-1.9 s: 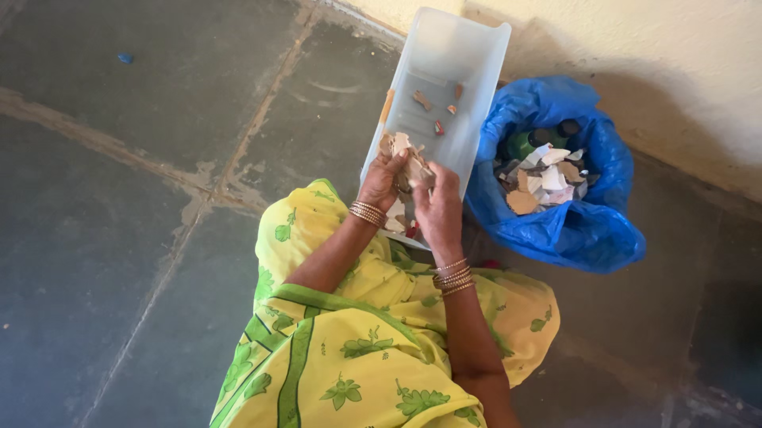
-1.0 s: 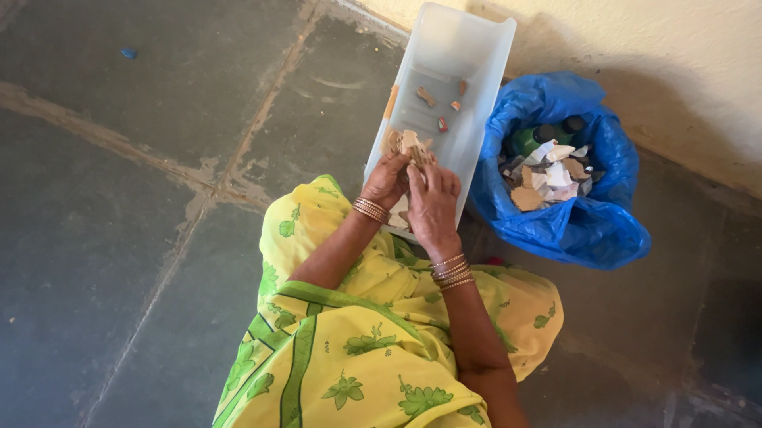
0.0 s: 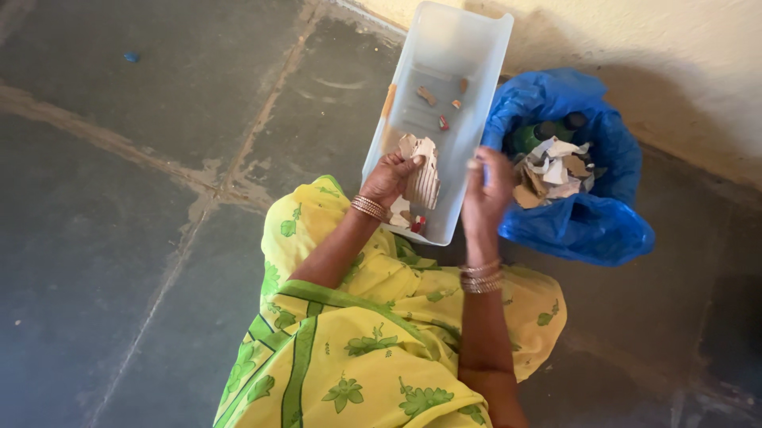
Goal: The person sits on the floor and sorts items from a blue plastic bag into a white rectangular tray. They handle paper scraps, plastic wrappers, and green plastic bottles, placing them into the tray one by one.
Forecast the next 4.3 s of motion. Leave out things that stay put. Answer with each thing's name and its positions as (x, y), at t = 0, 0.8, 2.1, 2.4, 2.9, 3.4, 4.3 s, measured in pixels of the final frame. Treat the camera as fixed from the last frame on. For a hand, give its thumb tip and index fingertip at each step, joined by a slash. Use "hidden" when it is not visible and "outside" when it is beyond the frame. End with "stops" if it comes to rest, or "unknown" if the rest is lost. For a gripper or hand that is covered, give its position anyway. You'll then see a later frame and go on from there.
brown corrugated cardboard scrap: (420, 172) (433, 155) (539, 178) (539, 178) hidden hidden hidden
white paper scraps: hidden (412, 149) (427, 172) (423, 179) (433, 177) stops
left hand: (418, 158)/(424, 156) (401, 141)/(408, 139) (425, 164)/(431, 160) (426, 169)/(431, 167) (429, 173)/(437, 167) (428, 173)/(438, 152) (425, 166)/(436, 150)
right hand: (474, 163)/(478, 151) (442, 177)/(446, 175) (482, 171)/(482, 158) (428, 164)/(436, 156) (530, 154)/(527, 149) (540, 173)/(547, 158) (525, 175)/(529, 169)

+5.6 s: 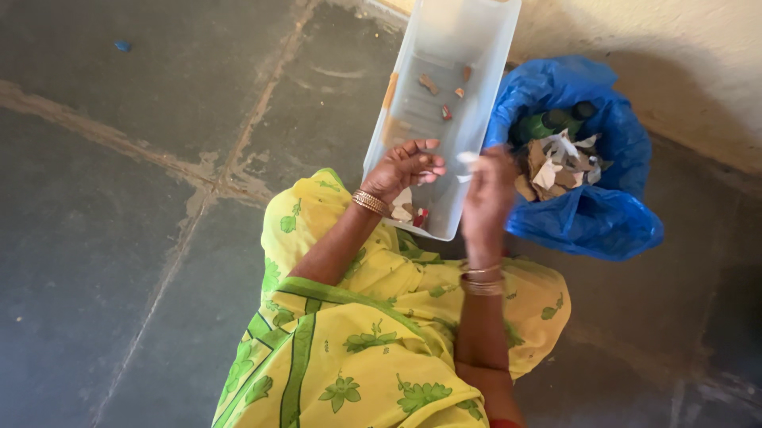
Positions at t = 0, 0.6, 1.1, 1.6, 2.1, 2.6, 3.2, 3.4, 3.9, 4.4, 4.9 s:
white paper scraps: (426, 174) (426, 174) (426, 175) (432, 172) (573, 175) hidden hidden hidden hidden hidden hidden
red and white wrapper scraps: (410, 210) (410, 210) (410, 210) (410, 210) (410, 210) (414, 223) (406, 212) (436, 172) (419, 157) stops
left hand: (425, 160)/(435, 145) (425, 169)/(437, 145) (423, 179)/(437, 145) (429, 175)/(441, 143) (422, 158)/(426, 148) (405, 231)/(417, 220) (408, 211)/(411, 210) (438, 174)/(439, 166) (418, 157)/(420, 154) (423, 162)/(427, 160) (421, 162)/(423, 158)
right hand: (478, 169)/(478, 162) (454, 181)/(463, 162) (427, 175)/(442, 153) (444, 167)/(455, 147) (575, 197)/(587, 184) (601, 228)/(614, 217) (599, 226)/(610, 214) (539, 207)/(548, 193) (464, 185)/(478, 164) (465, 178)/(467, 169) (601, 187)/(619, 175)

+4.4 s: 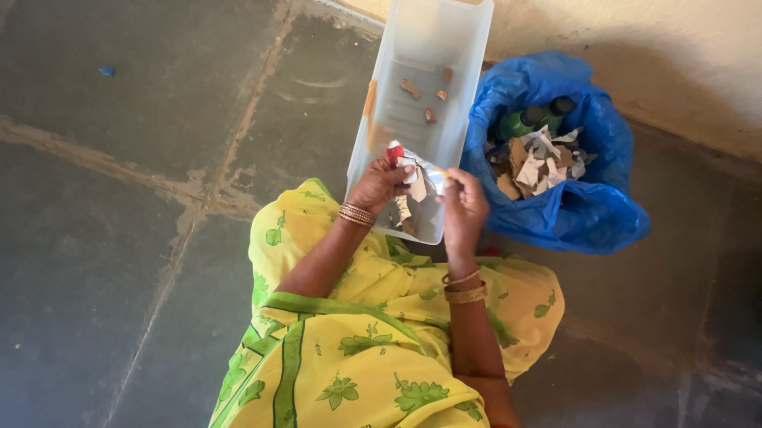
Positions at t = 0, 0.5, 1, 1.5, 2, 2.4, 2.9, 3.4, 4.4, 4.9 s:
red and white wrapper scraps: (406, 165) (406, 165) (403, 162) (403, 161) (400, 160) (399, 160) (399, 156) (399, 156) (400, 150) (410, 154)
right hand: (449, 180)/(451, 171) (583, 182)/(599, 169) (416, 190)/(434, 167) (428, 186)/(432, 170) (424, 186)/(430, 163) (424, 186)/(432, 175) (508, 185)/(514, 172) (446, 183)/(448, 174) (514, 177)/(519, 166) (484, 170)/(485, 161)

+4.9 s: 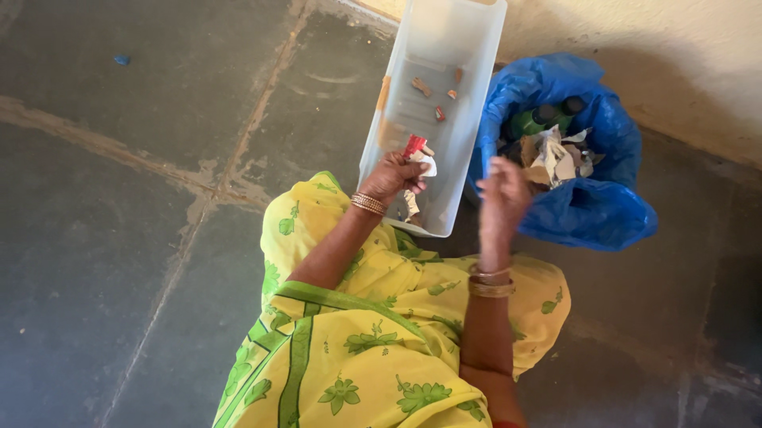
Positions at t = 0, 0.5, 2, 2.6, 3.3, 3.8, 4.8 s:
red and white wrapper scraps: (420, 153) (421, 155) (427, 160) (428, 156) (432, 166) (431, 167) (450, 166)
right hand: (493, 171)/(494, 163) (434, 161)/(434, 151) (435, 177)/(433, 171) (555, 170)/(558, 162) (446, 170)/(444, 162) (536, 174)/(537, 160) (458, 176)/(461, 173)

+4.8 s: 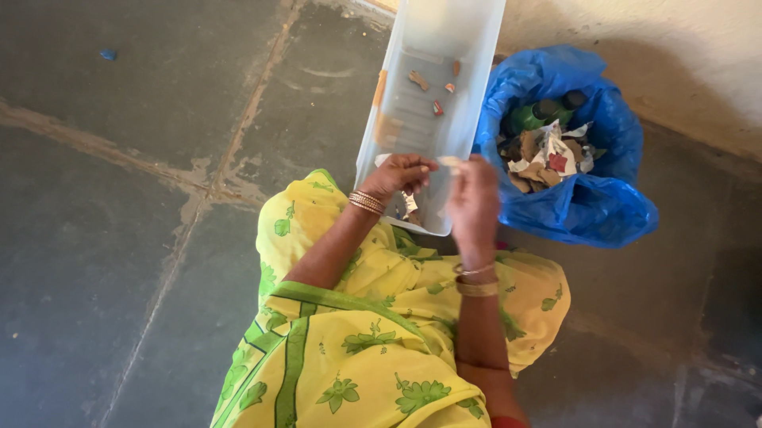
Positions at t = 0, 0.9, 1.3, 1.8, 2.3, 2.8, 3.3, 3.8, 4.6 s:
green plastic bottle: (529, 118) (529, 118) (543, 116) (505, 28) (445, 55) (448, 56) (440, 85) stops
green plastic bottle: (566, 111) (566, 111) (566, 111) (566, 111) (566, 111) (566, 111) hidden hidden (595, 96)
left hand: (426, 169)/(433, 170) (384, 126)/(382, 98) (374, 144)/(387, 116) (376, 147)/(388, 117) stops
right hand: (458, 172)/(462, 169) (537, 103)/(553, 98) (557, 109)/(566, 96) (557, 29)/outside (463, 41)/(466, 26) (472, 47)/(480, 10) (561, 100)/(576, 87) (549, 101)/(561, 96) (649, 108)/(654, 89)

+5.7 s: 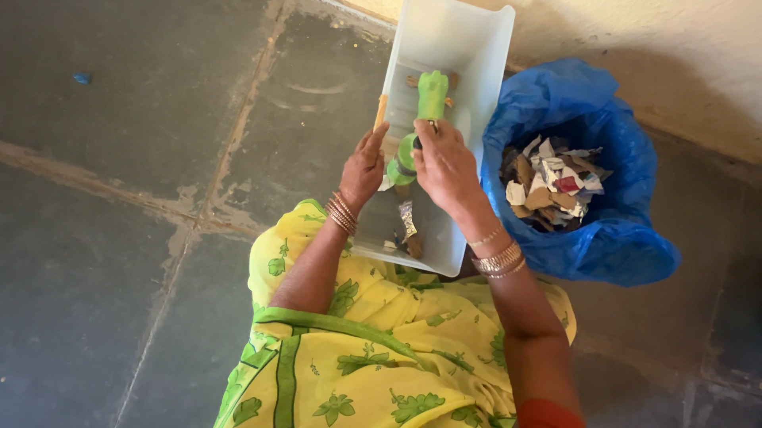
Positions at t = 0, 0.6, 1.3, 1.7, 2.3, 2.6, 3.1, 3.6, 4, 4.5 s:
blue plastic bag: (574, 175) (574, 175) (574, 175) (575, 166) (570, 166) (577, 169) (620, 147) (678, 145) (504, 160) (514, 175)
green plastic bottle: (405, 160) (425, 155) (419, 125) stops
left hand: (379, 153)/(383, 123) (420, 196)/(414, 125) (420, 139)/(415, 99) (423, 154)/(403, 95) (475, 187)/(477, 162) (478, 195)/(479, 165) (489, 216)/(489, 151) (481, 214)/(465, 144) (322, 168)/(343, 123) (397, 193)/(419, 167)
right hand: (417, 152)/(418, 122) (564, 238)/(602, 217) (568, 247)/(567, 232) (609, 164)/(619, 153) (631, 151)/(628, 150) (644, 152)/(647, 143) (729, 127)/(758, 128) outside (375, 199)/(370, 191) (450, 278)/(435, 259)

